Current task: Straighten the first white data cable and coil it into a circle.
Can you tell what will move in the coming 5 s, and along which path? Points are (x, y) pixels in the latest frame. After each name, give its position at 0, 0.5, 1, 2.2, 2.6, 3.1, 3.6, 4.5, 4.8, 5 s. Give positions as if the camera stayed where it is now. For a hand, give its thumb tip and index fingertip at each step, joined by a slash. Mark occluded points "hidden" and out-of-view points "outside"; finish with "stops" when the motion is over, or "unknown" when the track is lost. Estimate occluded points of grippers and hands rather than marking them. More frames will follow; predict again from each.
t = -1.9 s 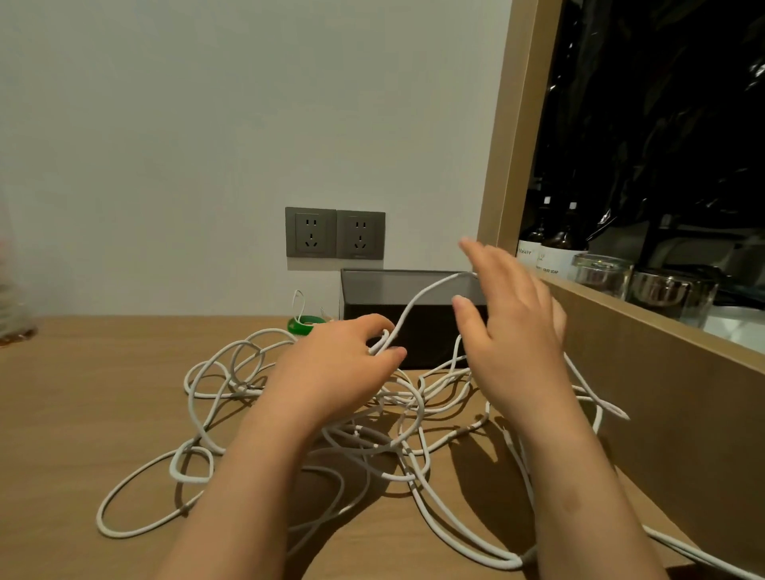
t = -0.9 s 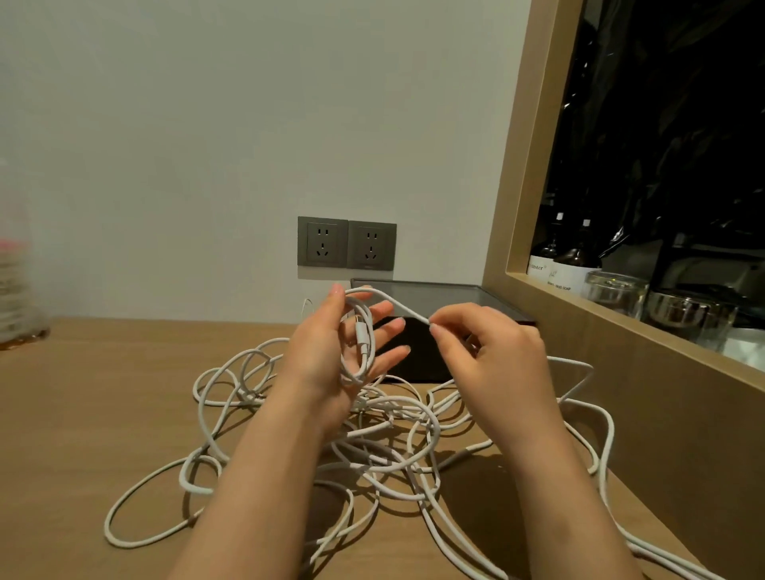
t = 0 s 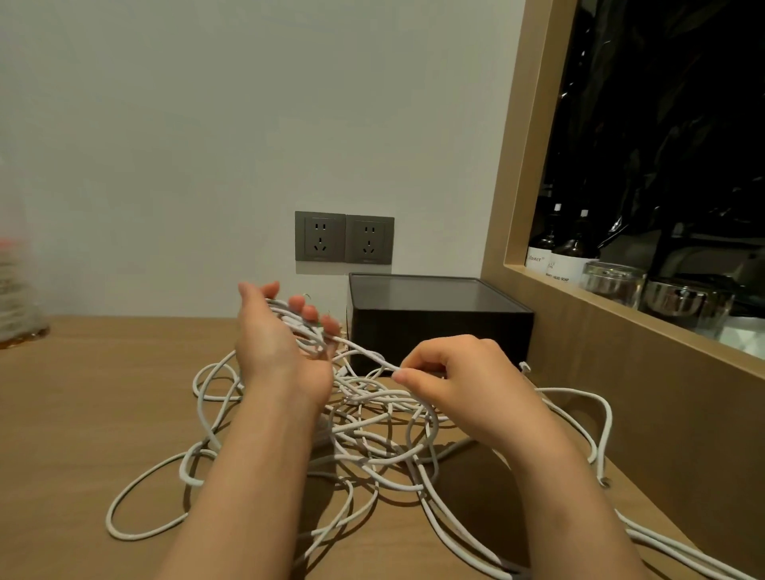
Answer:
white data cable: (301, 329) (234, 312) (289, 309) (406, 357) (365, 346) (351, 334) (344, 331) (313, 330) (283, 323) (264, 317)
left hand: (253, 285)/(285, 281) (234, 277)/(210, 283) (299, 313)/(264, 293) (443, 356)/(445, 347) (375, 287)/(411, 297) (338, 283)/(389, 293) (323, 285)/(371, 291) (274, 294)/(300, 292) (233, 295)/(234, 295) (231, 289)/(228, 292)
right hand: (387, 366)/(384, 367) (430, 335)/(426, 334) (402, 374)/(391, 374) (470, 307)/(484, 311) (451, 311)/(452, 310) (445, 313)/(445, 313) (433, 323)/(430, 319) (384, 361)/(369, 352) (384, 362)/(383, 367) (391, 356)/(382, 349)

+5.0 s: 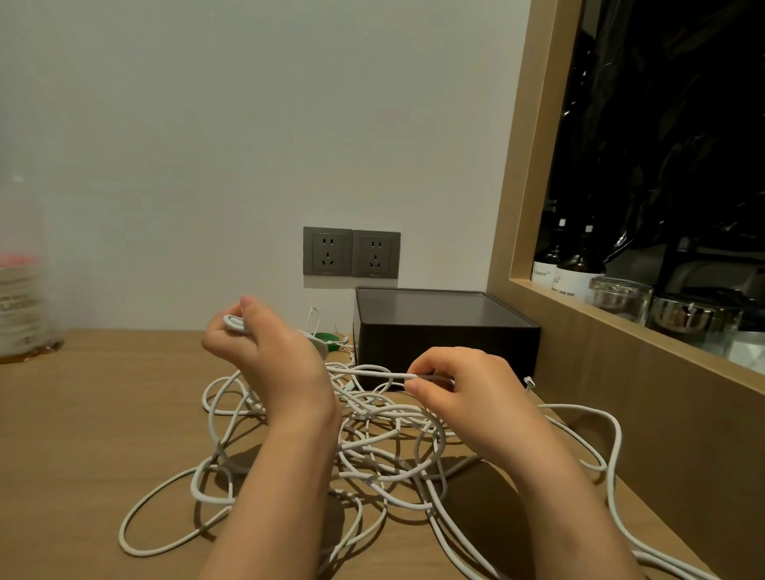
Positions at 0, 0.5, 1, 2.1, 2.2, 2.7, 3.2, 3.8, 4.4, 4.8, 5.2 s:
white data cable: (275, 334) (266, 312) (324, 306) (381, 347) (384, 362) (407, 370) (383, 369) (351, 364) (234, 315) (229, 360) (227, 361)
thin white cable tie: (314, 324) (314, 324) (314, 324) (314, 324) (314, 324) (314, 324) (314, 324) (314, 324) (314, 324) (314, 324) (199, 301)
left hand: (243, 306)/(241, 309) (291, 305)/(238, 298) (333, 299)/(324, 284) (396, 342)/(408, 324) (404, 354)/(417, 340) (445, 396)/(450, 355) (401, 344)/(416, 313) (376, 333)/(368, 310) (239, 293)/(230, 280) (230, 342)/(220, 327) (226, 344)/(218, 328)
right hand: (399, 372)/(390, 365) (382, 397)/(359, 375) (403, 400)/(380, 432) (438, 331)/(440, 326) (441, 328)/(447, 325) (431, 324)/(436, 326) (437, 327)/(440, 319) (420, 339)/(412, 336) (318, 318)/(307, 321) (321, 344)/(321, 341) (312, 332)/(314, 340)

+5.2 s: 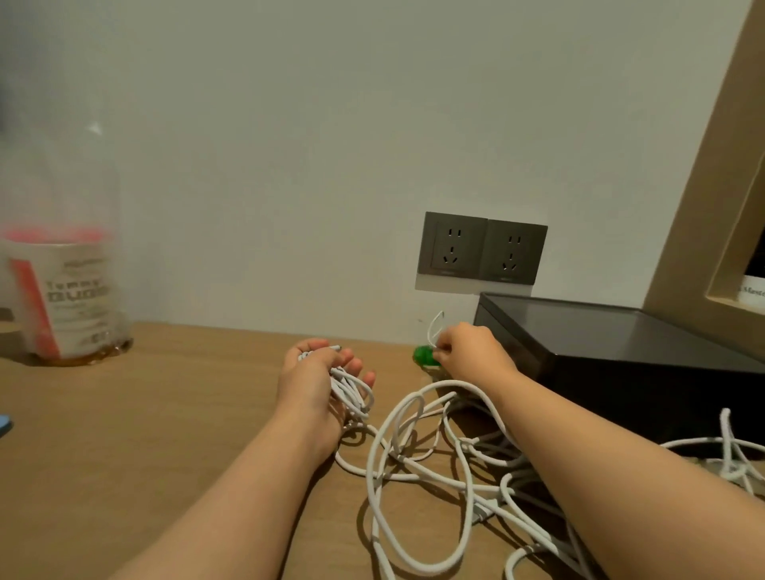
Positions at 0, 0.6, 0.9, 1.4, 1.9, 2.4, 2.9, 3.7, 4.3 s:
white data cable: (344, 385) (379, 328) (496, 359) (646, 427) (667, 432) (726, 451) (717, 451) (734, 508) (685, 475)
thin white cable tie: (435, 330) (533, 311) (721, 366) (722, 482) (721, 557) outside outside (757, 497) outside
left hand: (342, 361)/(334, 340) (370, 292)/(361, 263) (488, 294)/(481, 271) (603, 336)/(641, 303) (686, 356)/(733, 342) outside/(738, 345) (731, 395)/(717, 362) (739, 442)/(705, 434) (650, 400)/(644, 429)
right hand: (435, 349)/(433, 357) (544, 305)/(531, 299) (692, 392)/(676, 401) (706, 402)/(642, 482) (656, 439)/(597, 467) (680, 456)/(660, 471) (689, 467)/(681, 488) (722, 475)/(720, 449) outside/(696, 377)

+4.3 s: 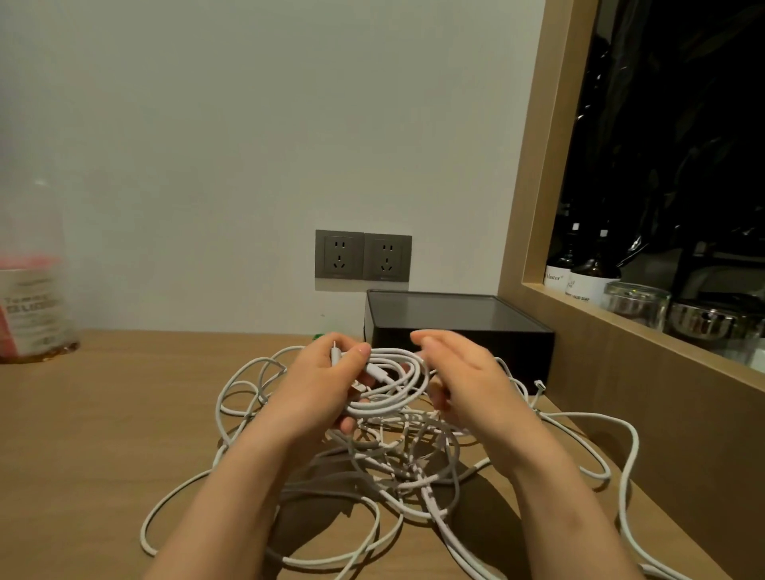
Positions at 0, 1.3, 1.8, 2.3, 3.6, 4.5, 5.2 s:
white data cable: (385, 380) (413, 362) (402, 363) (382, 338) (341, 316) (351, 325) (361, 323)
thin white cable tie: (426, 359) (422, 328) (437, 331) (375, 352) (375, 378) (388, 369) (388, 357)
left hand: (369, 340)/(374, 359) (394, 326)/(398, 344) (383, 324)/(383, 340) (355, 306)/(359, 295) (324, 302)/(320, 285) (321, 288)/(333, 288) (328, 287)/(343, 283)
right hand: (419, 339)/(402, 327) (428, 345)/(418, 337) (438, 335)/(421, 334) (373, 361)/(356, 348) (368, 395)/(363, 375) (388, 375)/(370, 381) (391, 354)/(369, 360)

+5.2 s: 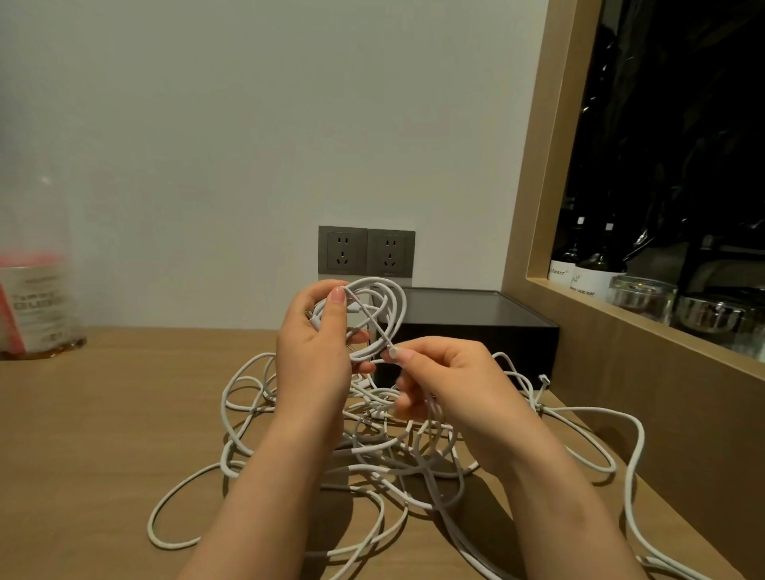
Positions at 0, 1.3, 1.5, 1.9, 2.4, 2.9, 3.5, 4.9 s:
white data cable: (365, 317) (381, 350) (385, 370) (389, 380) (390, 391) (390, 401) (407, 407) (397, 347)
thin white cable tie: (392, 352) (410, 350) (407, 363) (410, 377) (408, 391) (412, 399) (435, 379) (420, 357)
left hand: (332, 282)/(347, 277) (370, 320)/(374, 297) (425, 379)/(422, 342) (419, 380)/(421, 368) (415, 391)/(419, 388) (420, 398)/(419, 403) (431, 381)/(425, 387) (419, 352)/(416, 351)
right hand: (395, 348)/(374, 354) (416, 345)/(403, 357) (408, 359)/(398, 366) (412, 360)/(406, 370) (405, 383)/(419, 405) (413, 388)/(420, 405) (438, 368)/(471, 378) (423, 348)/(431, 380)

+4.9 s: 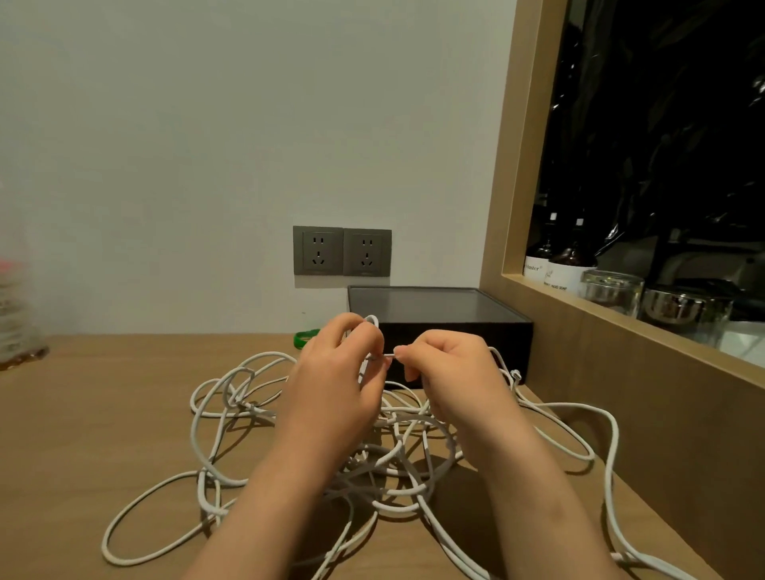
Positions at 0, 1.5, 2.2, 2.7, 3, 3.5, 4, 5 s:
white data cable: (366, 347) (370, 323) (384, 333) (356, 318) (347, 315) (367, 399) (358, 343) (390, 348)
thin white cable tie: (388, 356) (391, 310) (387, 328) (362, 344) (363, 350) (404, 359) (360, 332) (393, 340)
left hand: (389, 351)/(385, 351) (385, 324)/(376, 333) (389, 325)/(400, 307) (340, 301)/(351, 303) (326, 298)/(340, 315) (383, 360)/(367, 380) (344, 318)/(373, 324) (376, 329)/(403, 335)
right hand: (391, 348)/(399, 379) (403, 317)/(381, 339) (396, 332)/(383, 362) (371, 349)/(358, 372) (384, 361)/(373, 381) (392, 346)/(389, 355) (375, 333)/(354, 317) (389, 342)/(398, 326)

